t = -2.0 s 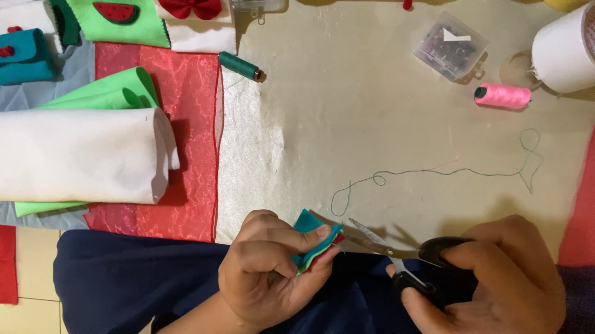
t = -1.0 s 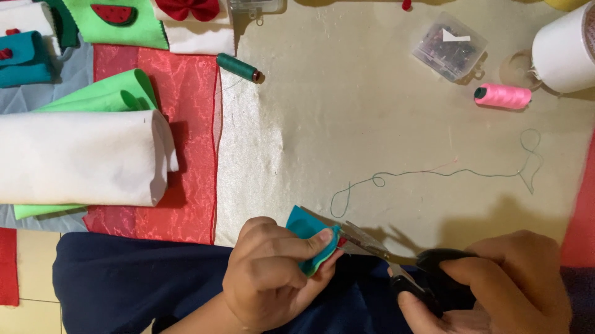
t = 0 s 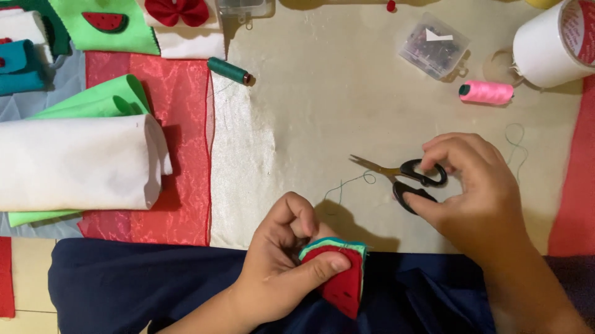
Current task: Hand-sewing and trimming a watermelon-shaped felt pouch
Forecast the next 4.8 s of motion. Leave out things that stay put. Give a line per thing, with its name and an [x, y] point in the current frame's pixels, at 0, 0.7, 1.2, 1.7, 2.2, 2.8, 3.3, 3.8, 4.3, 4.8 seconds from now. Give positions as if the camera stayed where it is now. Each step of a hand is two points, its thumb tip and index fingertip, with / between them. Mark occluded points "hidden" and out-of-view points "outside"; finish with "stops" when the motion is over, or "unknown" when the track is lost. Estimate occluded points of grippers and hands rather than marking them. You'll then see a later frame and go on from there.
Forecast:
watermelon-shaped felt pouch: [338, 274] [341, 280] [344, 279] [343, 280] [342, 277] [341, 276] [337, 278] [317, 265] [305, 248] [307, 246]
black-handled scissors: [397, 175] [387, 172] [387, 172] [387, 172] [387, 172] [387, 172] [387, 172] [385, 174] [408, 263] [397, 258]
left hand: [339, 263]/[307, 234] [343, 262]/[315, 235] [348, 266]/[316, 238] [348, 264]/[316, 237] [347, 260]/[318, 234] [346, 260]/[320, 233] [340, 261]/[308, 236] [336, 274]/[285, 258] [314, 261]/[261, 261] [317, 261]/[265, 259]
right hand: [412, 200]/[427, 174] [370, 268]/[374, 252] [392, 248]/[381, 255] [377, 269]/[377, 252] [383, 245]/[377, 244] [384, 261]/[379, 269] [403, 187]/[419, 166] [402, 204]/[417, 179] [425, 281]/[456, 253] [408, 267]/[445, 268]

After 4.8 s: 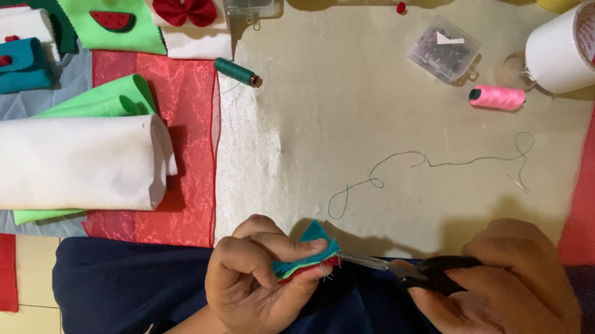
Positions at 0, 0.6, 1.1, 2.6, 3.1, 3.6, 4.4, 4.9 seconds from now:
watermelon-shaped felt pouch: [311, 257] [312, 256] [314, 256] [330, 270] [337, 270] [340, 273] [344, 273] [346, 273]
black-handled scissors: [404, 270] [406, 272] [403, 270] [423, 179] [411, 171] stops
small green thread scrap: hidden hidden hidden hidden hidden [386, 244] [418, 105] [418, 105]
left hand: [321, 272]/[267, 272] [324, 273]/[268, 274] [327, 274]/[270, 274] [330, 256]/[293, 241] [340, 260]/[306, 243] [345, 262]/[309, 245] [347, 262]/[311, 244] [350, 266]/[315, 246]
right hand: [414, 276]/[453, 278] [414, 287]/[449, 283] [413, 290]/[453, 284] [429, 209]/[440, 210] [372, 256]/[370, 242] [405, 268]/[402, 245] [385, 258]/[375, 228] [386, 247]/[387, 241]

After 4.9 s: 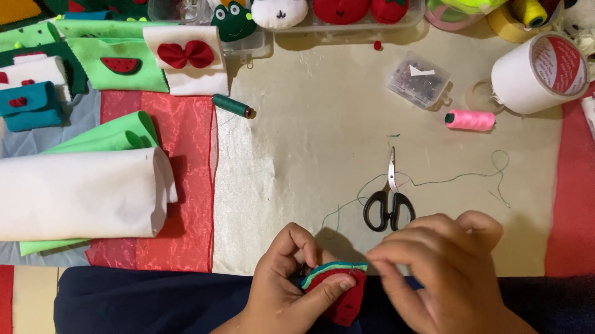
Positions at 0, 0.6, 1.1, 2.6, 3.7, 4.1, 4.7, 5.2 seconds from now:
watermelon-shaped felt pouch: [339, 289] [339, 286] [343, 287] [340, 281] [339, 228] [339, 232] [335, 228] [338, 234]
left hand: [343, 282]/[310, 264] [345, 280]/[313, 264] [350, 284]/[315, 269] [341, 268]/[340, 259] [302, 218]/[313, 205] [305, 223]/[312, 210] [301, 219]/[310, 206] [314, 231]/[319, 217]
right hand: [375, 263]/[375, 258] [352, 288]/[349, 242] [407, 224]/[404, 227] [358, 278]/[355, 264] [378, 232]/[395, 199] [380, 235]/[398, 206] [376, 249]/[393, 202] [386, 250]/[398, 215]

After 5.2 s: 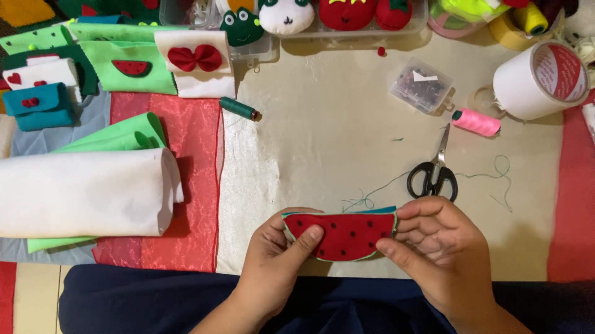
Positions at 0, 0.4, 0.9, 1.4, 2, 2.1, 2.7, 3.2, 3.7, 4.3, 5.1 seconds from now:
watermelon-shaped felt pouch: [341, 236] [349, 236] [356, 239] [349, 242] [345, 248] [344, 247] [353, 230] [350, 225] [354, 229] [349, 239] [353, 235]
left hand: [318, 233]/[323, 220] [287, 218]/[328, 212] [291, 220]/[324, 217] [308, 228]/[325, 203] [320, 239]/[317, 206] [321, 239]/[315, 205] [313, 235]/[307, 205] [303, 217]/[292, 200] [308, 223]/[288, 197] [296, 224]/[277, 185] [307, 240]/[291, 188]
right hand: [389, 252]/[400, 218] [397, 237]/[402, 224] [408, 240]/[412, 228] [392, 246]/[408, 244] [393, 253]/[420, 229] [393, 250]/[419, 228] [403, 230]/[426, 211] [393, 235]/[398, 231] [397, 235]/[425, 204] [396, 240]/[416, 215] [403, 236]/[419, 212]

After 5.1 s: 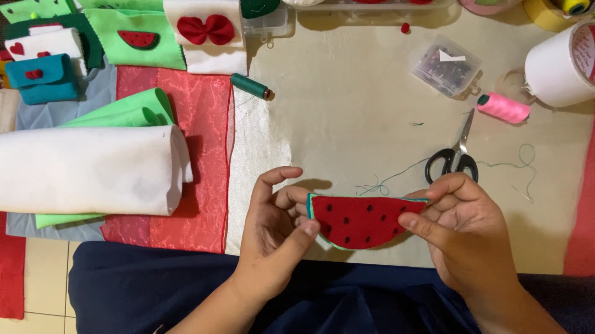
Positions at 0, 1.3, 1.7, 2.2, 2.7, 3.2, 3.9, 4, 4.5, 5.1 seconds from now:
watermelon-shaped felt pouch: [363, 221] [341, 222] [331, 221] [332, 226] [337, 225] [339, 225] [337, 221] [331, 217] [301, 166] [315, 170]
clear plastic pin box: [447, 67] [447, 67] [447, 67] [447, 67] [447, 67] [447, 67] [447, 67] [447, 67] [447, 67] [454, 35]
straight pin: hidden hidden [386, 233] [387, 243] [401, 242] [401, 252] [392, 257] [391, 238] [386, 156] [382, 78]
left hand: [315, 225]/[299, 171] [341, 236]/[348, 223] [328, 228]/[339, 215] [337, 233]/[356, 225] [344, 234]/[359, 226] [345, 234]/[360, 226] [342, 231]/[357, 224] [338, 226]/[351, 221] [307, 180]/[302, 175] [320, 185]/[315, 178]
right hand: [413, 223]/[432, 198] [376, 248]/[414, 208] [396, 251]/[397, 229] [400, 251]/[398, 241] [420, 253]/[419, 244] [402, 266]/[411, 257] [399, 271]/[408, 263] [438, 252]/[444, 238] [422, 100]/[420, 97] [454, 63]/[451, 32]

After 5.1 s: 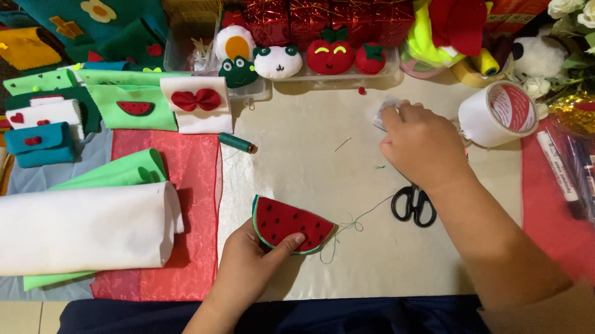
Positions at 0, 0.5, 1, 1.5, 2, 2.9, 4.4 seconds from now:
watermelon-shaped felt pouch: [292, 225] [293, 225] [292, 225] [295, 225] [292, 226] [294, 226] [266, 210]
clear plastic pin box: [392, 115] [396, 114] [395, 117] [399, 126] [392, 128] [383, 129] [350, 280]
left hand: [297, 240]/[292, 233] [299, 241]/[293, 232] [298, 240]/[294, 231] [299, 241]/[294, 233] [298, 241]/[294, 232] [300, 241]/[293, 232] [342, 298]/[335, 245]
right hand: [398, 131]/[391, 109] [393, 123]/[386, 108] [390, 133]/[390, 123] [397, 149]/[405, 99] [390, 141]/[394, 108] [376, 137]/[378, 133] [366, 277]/[359, 252]

